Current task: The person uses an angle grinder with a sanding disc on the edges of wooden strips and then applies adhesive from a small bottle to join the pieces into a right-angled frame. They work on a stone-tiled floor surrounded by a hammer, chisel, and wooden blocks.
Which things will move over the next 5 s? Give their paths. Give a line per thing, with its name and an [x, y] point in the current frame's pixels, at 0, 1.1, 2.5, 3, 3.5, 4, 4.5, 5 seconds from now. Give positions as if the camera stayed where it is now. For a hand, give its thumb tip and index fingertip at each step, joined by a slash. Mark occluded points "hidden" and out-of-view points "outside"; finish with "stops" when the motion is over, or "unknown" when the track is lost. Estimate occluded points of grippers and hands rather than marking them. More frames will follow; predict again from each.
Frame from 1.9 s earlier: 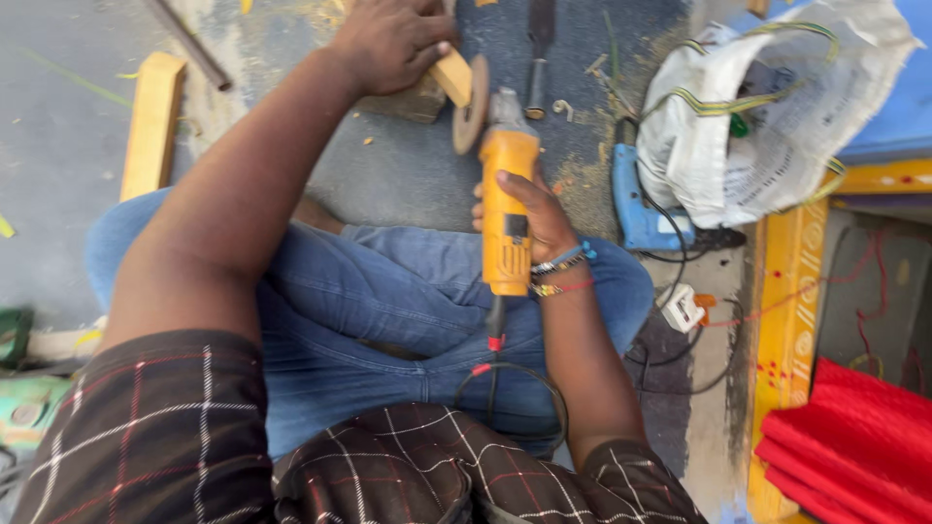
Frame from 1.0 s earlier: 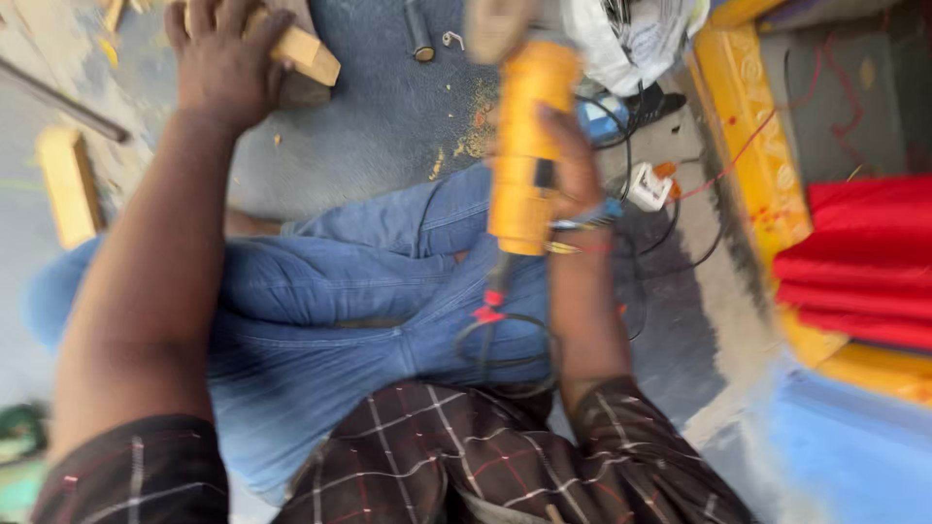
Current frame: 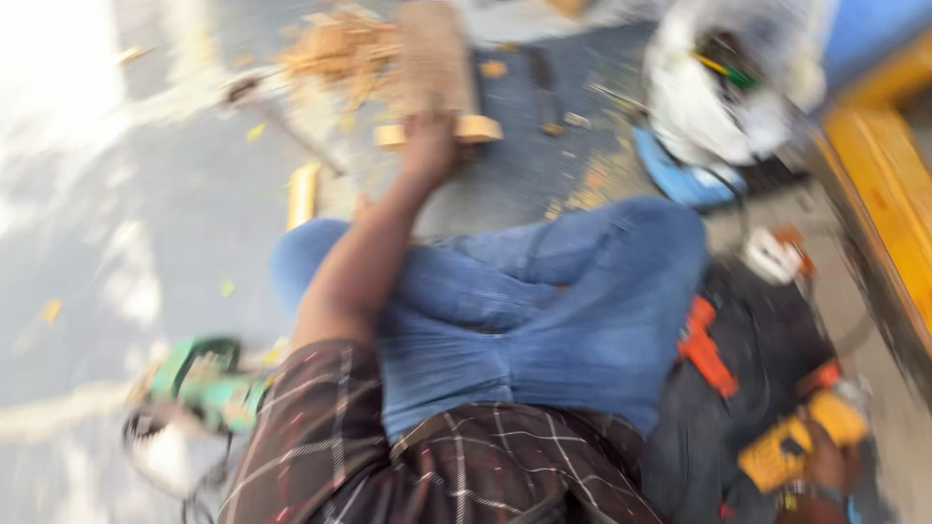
yellow angle grinder with orange sanding disc: [804, 440] [762, 355] stops
shorter mitred wooden strip: [437, 132] [475, 134] [491, 139] [503, 151] [503, 153] stops
longer mitred wooden strip: [301, 199] [301, 199] [404, 126] [421, 151] [420, 163] stops
left hand: [466, 142]/[451, 113] [472, 129]/[459, 131] [431, 109]/[419, 58] [460, 129]/[464, 93] [461, 133]/[463, 109] [462, 134]/[464, 114] [463, 134]/[462, 117] [452, 124]/[463, 117]
right hand: [797, 408]/[817, 399] [469, 169]/[492, 91] [486, 117]/[488, 83] [481, 139]/[479, 107] [479, 146]/[473, 114] stops

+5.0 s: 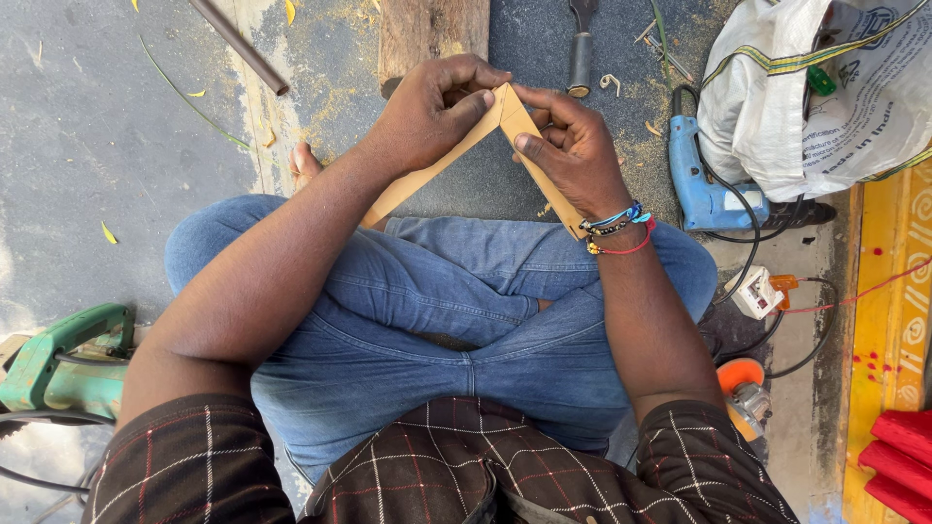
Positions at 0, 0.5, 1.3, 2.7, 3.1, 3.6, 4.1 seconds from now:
shorter mitred wooden strip: [542, 162] [539, 161] [537, 166] [553, 138] [556, 133] [552, 131] [548, 153]
longer mitred wooden strip: [433, 159] [432, 160] [434, 161] [452, 116] [453, 109] stops
left hand: [488, 94]/[503, 81] [491, 95]/[502, 81] [492, 98]/[489, 91] [514, 130]/[505, 98] [519, 132]/[508, 102] [499, 122]/[514, 93] [499, 107]/[509, 86]
right hand: [515, 138]/[515, 89] [512, 139]/[514, 88] [508, 143]/[510, 82] [515, 156]/[540, 110] [520, 157]/[541, 106] [523, 156]/[543, 105] [523, 142]/[531, 92]

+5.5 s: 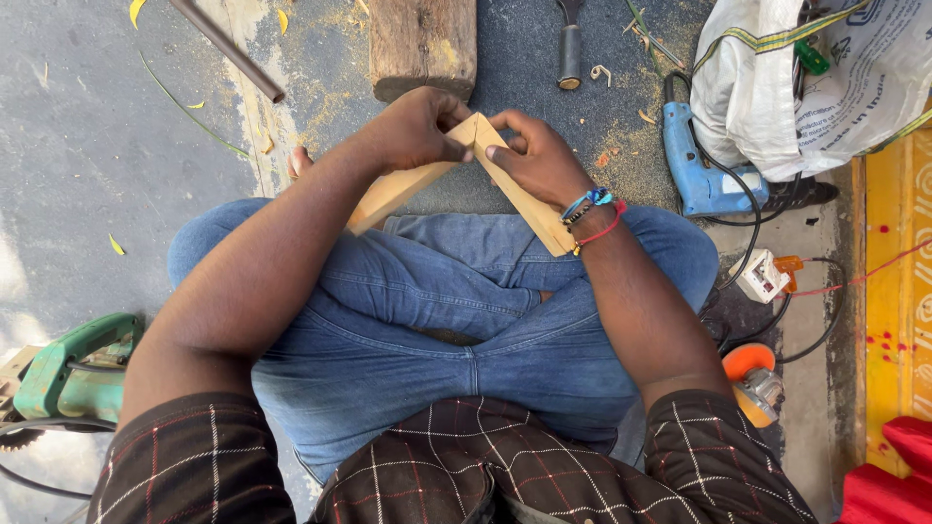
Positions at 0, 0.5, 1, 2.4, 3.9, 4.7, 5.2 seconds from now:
shorter mitred wooden strip: [521, 186] [489, 168] [473, 116] [474, 151] [465, 145] stops
longer mitred wooden strip: [411, 178] [388, 132] [425, 105] [390, 122] [400, 91] stops
left hand: [467, 153]/[467, 132] [437, 132]/[443, 107] [439, 115]/[442, 88] [421, 120]/[437, 94] [379, 103]/[344, 77] [382, 105]/[349, 88] [383, 105]/[352, 90]
right hand: [487, 151]/[481, 134] [456, 147]/[461, 112] [465, 128]/[461, 86] [450, 146]/[463, 119] [451, 136]/[464, 103] [455, 139]/[474, 75] [456, 140]/[477, 75]

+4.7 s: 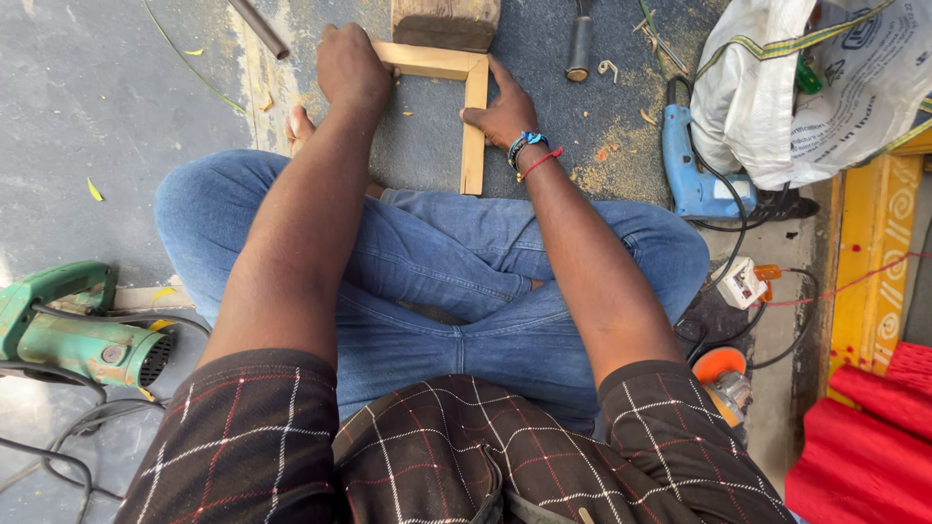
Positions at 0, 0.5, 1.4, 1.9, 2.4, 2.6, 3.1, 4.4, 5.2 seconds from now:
left hand: [393, 70]/[361, 47] [394, 71]/[364, 49] [389, 68]/[361, 51] [371, 51]/[368, 41] [420, 73]/[424, 50] [432, 85]/[439, 62] [443, 90]/[435, 61] [439, 90]/[437, 68] [443, 100]/[461, 78]
right hand: [465, 115]/[491, 54] [465, 117]/[493, 54] [461, 116]/[488, 55] [462, 112]/[493, 51] [470, 96]/[492, 67] [469, 91]/[487, 67] [456, 108]/[478, 88] [459, 105]/[473, 93] [451, 106]/[472, 95]

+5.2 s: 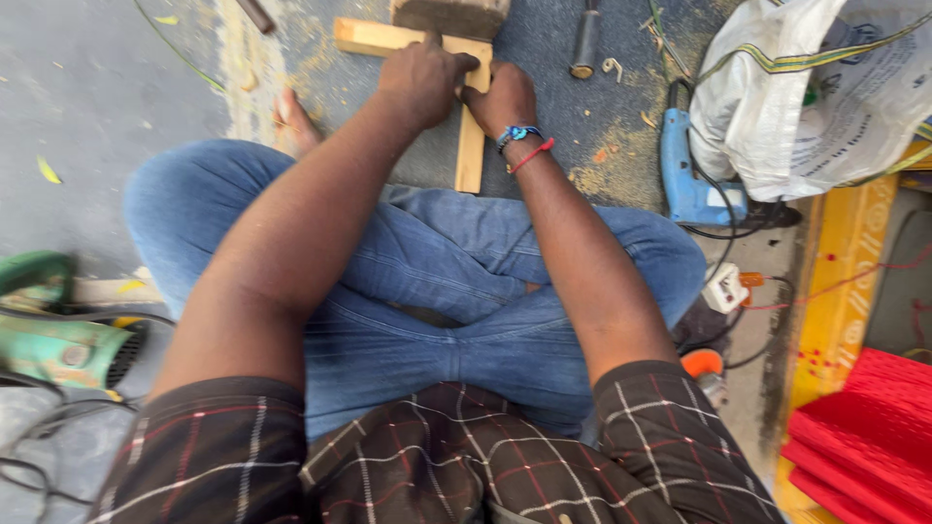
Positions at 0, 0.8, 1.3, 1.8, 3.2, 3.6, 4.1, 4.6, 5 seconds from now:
shorter mitred wooden strip: [472, 122] [474, 122] [473, 121] [471, 122] [475, 115] [499, 108] [587, 137] [629, 86] [631, 84]
longer mitred wooden strip: [412, 47] [413, 44] [412, 45] [411, 46] [417, 43] [402, 48] [498, 81] [541, 51] [542, 51]
left hand: [451, 86]/[472, 62] [454, 89]/[469, 63] [457, 87]/[464, 68] [457, 88]/[463, 71] [437, 66]/[445, 40] [439, 60]/[442, 44] [550, 98]/[539, 18] [571, 82]/[598, 7] [574, 82]/[600, 6]
right hand: [459, 91]/[481, 80] [463, 91]/[479, 79] [460, 93]/[486, 48] [461, 93]/[489, 51] [461, 84]/[491, 64] [490, 74]/[520, 61] [562, 108]/[596, 51] [586, 105]/[617, 41] [586, 114]/[620, 49]

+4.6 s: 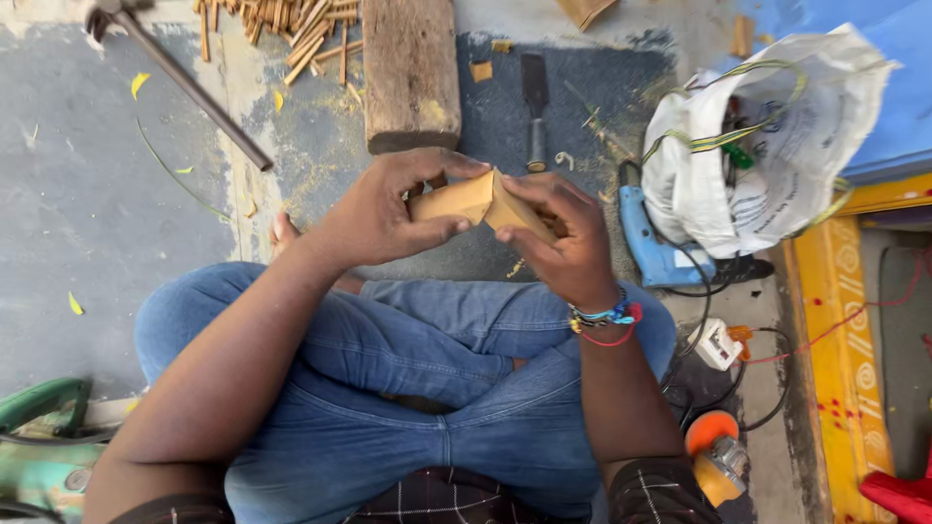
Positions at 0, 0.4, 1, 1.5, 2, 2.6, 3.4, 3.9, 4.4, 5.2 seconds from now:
shorter mitred wooden strip: [524, 217] [524, 216] [504, 230] [512, 261] [515, 260] [580, 257] [602, 240] [595, 244] [507, 227] [492, 274]
longer mitred wooden strip: [437, 205] [437, 205] [425, 215] [425, 246] [443, 243] [457, 218] [472, 182] [472, 191] [446, 210] [393, 269]
left hand: [466, 225]/[478, 167] [467, 226]/[480, 165] [463, 240]/[461, 186] [470, 270]/[474, 217] [474, 271]/[479, 223] [500, 295]/[516, 266] [534, 285]/[543, 280] [530, 283]/[542, 281] [478, 227]/[480, 189] [451, 229]/[444, 211]
right hand: [493, 235]/[505, 185] [492, 243]/[508, 191] [474, 259]/[488, 206] [475, 283]/[494, 243] [478, 280]/[494, 244] [511, 304]/[528, 287] [530, 308]/[548, 294] [536, 310]/[563, 273] [484, 243]/[492, 203] [454, 247]/[452, 208]

